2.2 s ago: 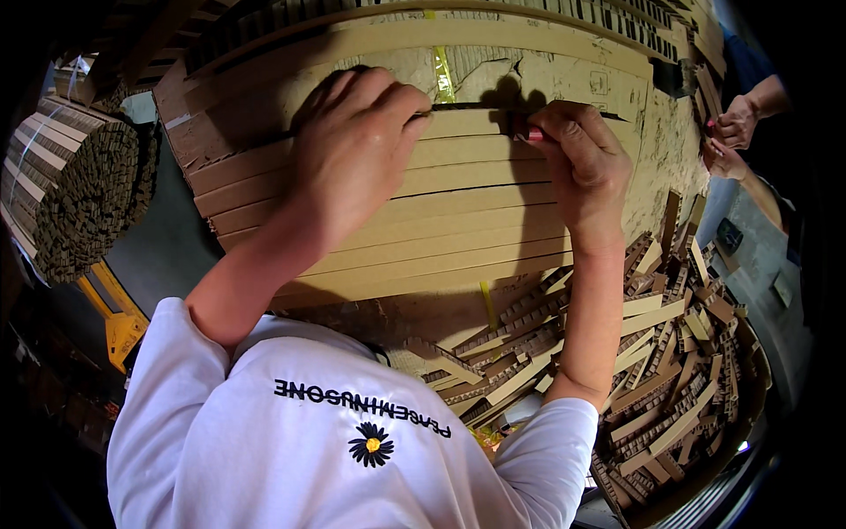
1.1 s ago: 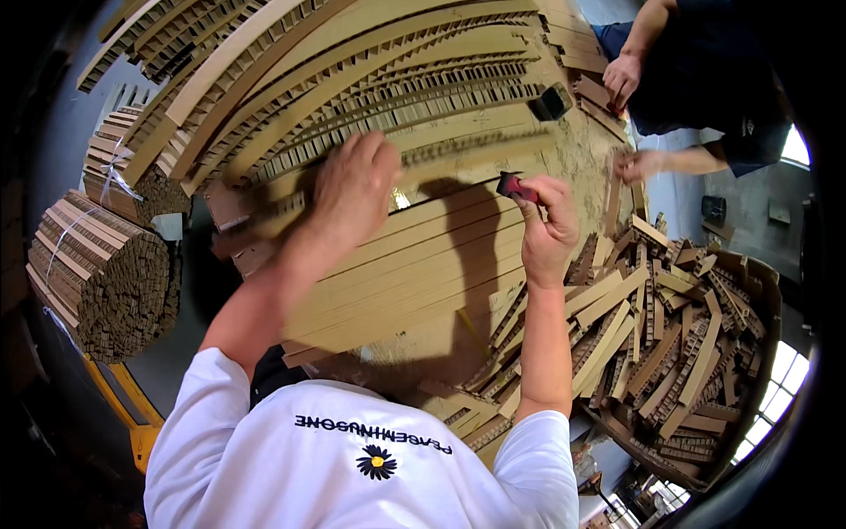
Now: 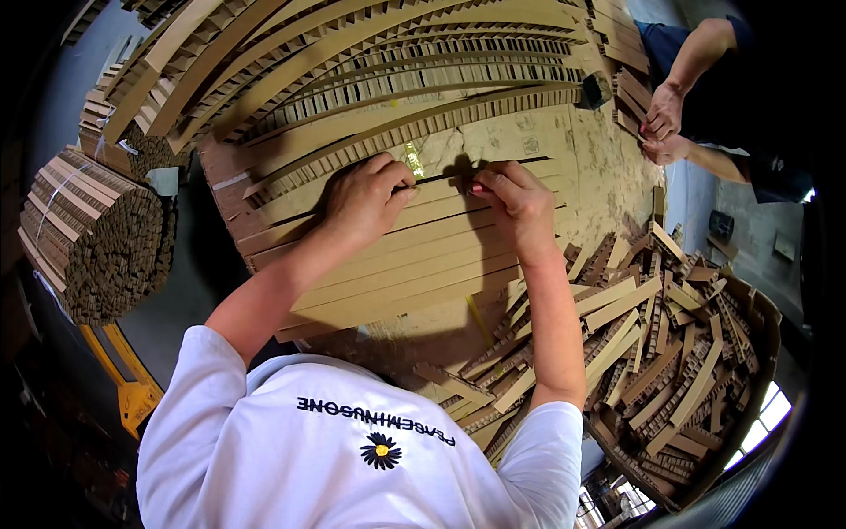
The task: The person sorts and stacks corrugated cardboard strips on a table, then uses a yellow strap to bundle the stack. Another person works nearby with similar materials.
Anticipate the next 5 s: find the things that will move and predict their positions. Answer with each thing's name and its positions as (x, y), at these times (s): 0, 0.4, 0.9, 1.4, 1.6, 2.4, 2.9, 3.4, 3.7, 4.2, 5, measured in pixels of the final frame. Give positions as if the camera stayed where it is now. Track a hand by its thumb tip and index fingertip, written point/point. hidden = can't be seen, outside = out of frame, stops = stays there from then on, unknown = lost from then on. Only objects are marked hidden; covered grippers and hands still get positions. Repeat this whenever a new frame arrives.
small red and black stamp: (472, 186) (473, 185) (476, 184) (489, 206) (483, 202) (482, 203) (483, 202) (498, 222) (493, 222) (485, 219) (482, 209)
long honeycomb cardboard strip: (402, 194) (404, 193) (405, 193) (379, 97) (397, 121) (397, 121) (397, 121) hidden hidden hidden hidden
long honeycomb cardboard strip: (404, 216) (404, 216) (404, 216) (404, 216) (408, 213) (409, 214) (411, 214) (381, 81) (401, 116) stops
left hand: (411, 191)/(405, 182) (413, 186)/(401, 182) (415, 187)/(405, 182) (420, 150)/(418, 135) (413, 213)/(411, 203) (412, 216)/(412, 205) (415, 215)/(411, 206) (423, 154)/(422, 138) (413, 233)/(410, 225) (415, 227)/(411, 223) (410, 217)/(404, 214)
right hand: (478, 188)/(484, 177) (477, 188)/(482, 179) (479, 189)/(483, 177) (492, 212)/(497, 202) (492, 207)/(493, 197) (485, 205)/(490, 197) (489, 206)/(492, 196) (505, 225)/(504, 216) (496, 226)/(500, 215) (490, 223)/(495, 216) (486, 215)/(490, 207)

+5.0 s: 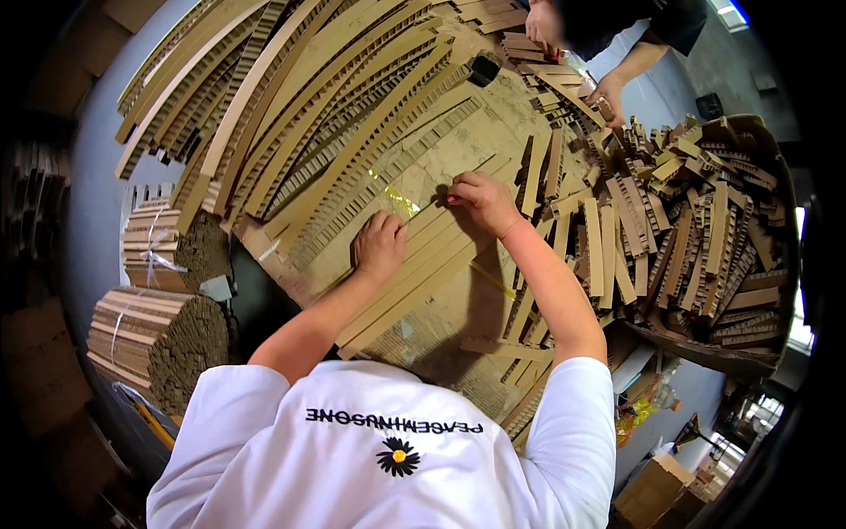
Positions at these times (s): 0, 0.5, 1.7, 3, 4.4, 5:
small red and black stamp: (448, 197) (482, 206) (458, 210) (489, 222) (469, 221) (481, 222)
long honeycomb cardboard strip: (403, 227) (396, 212) (358, 167) (358, 167) hidden hidden
long honeycomb cardboard strip: (412, 241) (412, 241) (399, 249) (314, 135) (346, 161) hidden
long honeycomb cardboard strip: (420, 254) (420, 254) (420, 254) (420, 254) (414, 263) (347, 185)
left hand: (404, 229)/(399, 229) (401, 215)/(396, 216) (404, 249)/(398, 247) (324, 152)/(322, 146) (415, 257)/(407, 256) (365, 184)/(355, 186)
right hand: (453, 199)/(453, 193) (487, 208)/(485, 202) (467, 212)/(465, 206) (495, 222)/(490, 216) (477, 223)/(473, 217) (489, 224)/(483, 216)

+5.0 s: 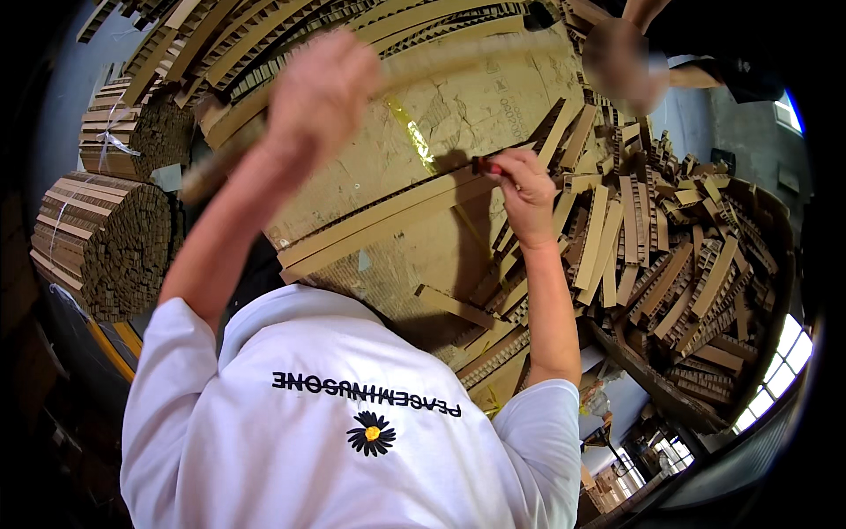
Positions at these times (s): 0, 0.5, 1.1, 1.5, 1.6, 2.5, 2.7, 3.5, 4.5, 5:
small red and black stamp: (488, 167) (463, 180) (462, 180) (461, 180) (460, 181) (466, 194) (465, 197) (464, 195) (532, 273) (474, 355)
long honeycomb cardboard strip: (344, 79) (312, 47) (312, 47) (312, 47) (312, 47) hidden hidden hidden hidden hidden
long honeycomb cardboard strip: (400, 222) (400, 222) (400, 222) (400, 222) (400, 222) (399, 219) (398, 220) (396, 220) (381, 200) outside
left hand: (369, 78)/(357, 78) (394, 198)/(389, 192) (400, 200)/(393, 196) (403, 200)/(395, 195) (404, 199)/(396, 194) (376, 243)/(376, 205) (373, 258)/(376, 222) (365, 247)/(374, 218) (351, 232)/(360, 207) (345, 25)/outside
right hand: (495, 172)/(493, 161) (470, 183)/(470, 176) (468, 184)/(469, 177) (467, 184)/(469, 177) (467, 185)/(469, 177) (474, 199)/(474, 191) (473, 202)/(473, 193) (473, 197)/(472, 191) (537, 278)/(537, 272) (481, 364)/(480, 354)

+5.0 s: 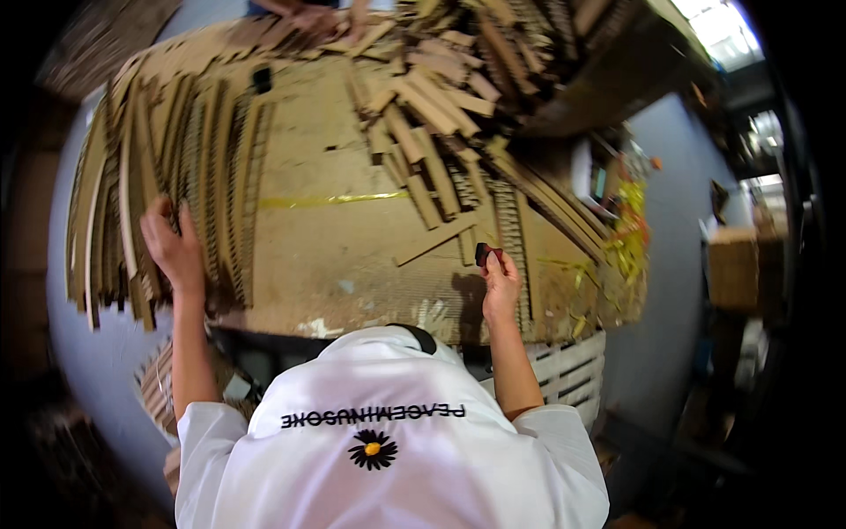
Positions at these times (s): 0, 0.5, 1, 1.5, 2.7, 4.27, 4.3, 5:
small red and black stamp: (485, 254) (567, 218) (543, 191) (542, 219) (335, 188) (370, 236) (372, 238) (407, 262)
long honeycomb cardboard strip: (153, 198) (230, 192) stops
bunch of long cardboard strips: (542, 205) (545, 203) (536, 230) (535, 245) (326, 208) stops
left hand: (183, 207)/(168, 199) (494, 306)/(485, 299) (505, 269)/(495, 266) (521, 236)/(517, 249) (321, 194)/(316, 191) (331, 220)/(320, 199) (333, 226)/(324, 205) (319, 231)/(310, 215)
right hand: (494, 253)/(490, 249) (573, 217)/(570, 211) (544, 188)/(539, 192) (549, 212)/(539, 210) (345, 175)/(337, 174) (375, 222)/(370, 221) (374, 225)/(369, 224) (409, 252)/(407, 256)

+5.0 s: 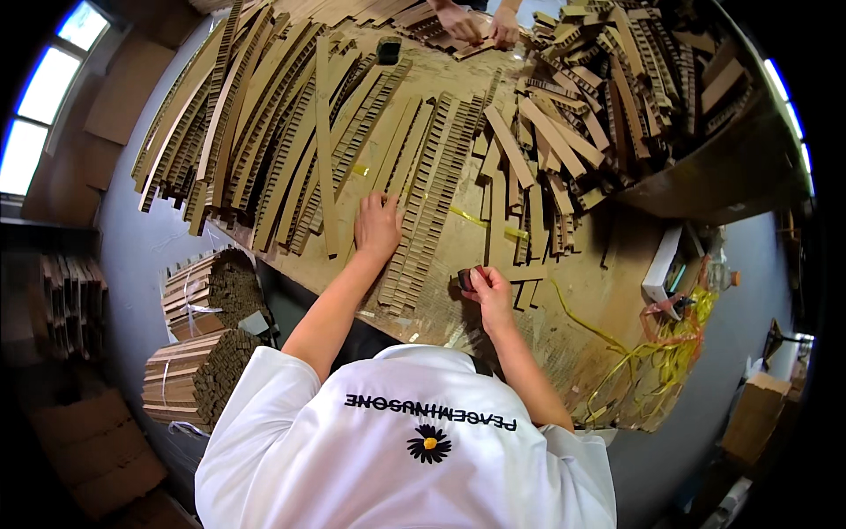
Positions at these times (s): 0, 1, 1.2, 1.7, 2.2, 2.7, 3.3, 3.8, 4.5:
small red and black stamp: (467, 279) (455, 263) (457, 268) (451, 272) (447, 268) (462, 257) (415, 251) (448, 219) (389, 167)
long honeycomb cardboard strip: (324, 143) (324, 143) (324, 143) (324, 143) (324, 143) (318, 145) (298, 156) (298, 156) hidden
bunch of long cardboard strips: (415, 198) (398, 197) (407, 201) (410, 200) (404, 203) (405, 205) (399, 211) (379, 214) (362, 214)
long honeycomb cardboard strip: hidden (370, 195) (370, 195) (370, 195) (370, 195) (370, 195) (373, 206) (364, 203) (361, 212)
long honeycomb cardboard strip: hidden (386, 198) (386, 198) (386, 198) (387, 199) (383, 202) (385, 208) (373, 209) (364, 212)
long honeycomb cardboard strip: hidden (402, 202) (402, 202) (403, 201) (401, 202) (400, 205) (398, 211) (381, 215) (370, 213)
left hand: (395, 215)/(393, 196) (417, 274)/(408, 249) (428, 287)/(418, 268) (392, 264)/(385, 254) (392, 270)/(386, 256) (320, 199)/(309, 186) (372, 220)/(357, 209) (393, 238)/(349, 217) (408, 239)/(361, 219)
right hand: (472, 270)/(468, 273) (464, 256)/(459, 258) (466, 260)/(460, 262) (457, 264)/(452, 265) (453, 260)/(448, 258) (467, 250)/(461, 248) (419, 240)/(415, 238) (450, 215)/(447, 211) (397, 166)/(384, 162)

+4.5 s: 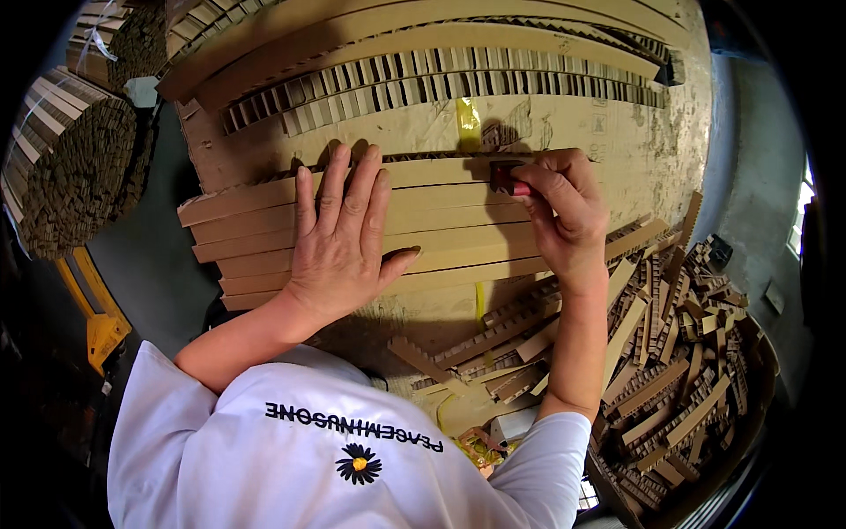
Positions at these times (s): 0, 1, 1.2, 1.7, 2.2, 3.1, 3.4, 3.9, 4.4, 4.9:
small red and black stamp: (509, 179) (495, 175) (495, 174) (497, 174) (512, 205) (501, 201) (499, 202) (559, 231) (505, 223) (499, 222)
long honeycomb cardboard strip: (400, 173) (400, 173) (393, 175) (395, 173) (442, 68) (424, 89) stops
long honeycomb cardboard strip: (402, 198) (402, 198) (402, 198) (402, 198) (402, 198) (408, 198) (407, 197) (445, 116) (423, 131) (423, 131)
left hand: (404, 254)/(382, 173) (402, 258)/(387, 179) (382, 207)/(392, 158) (420, 168)/(421, 161) (479, 74)/(495, 49) (428, 187)/(419, 180) (426, 187)/(416, 181) (500, 118)/(506, 103) (433, 212)/(434, 204) (435, 219)/(443, 204)
right hand: (517, 189)/(518, 172) (503, 184)/(506, 164) (506, 183)/(505, 167) (516, 182)/(512, 166) (510, 214)/(520, 197) (502, 210)/(510, 194) (499, 211)/(508, 195) (548, 236)/(564, 224) (504, 228)/(510, 214) (506, 231)/(507, 217)

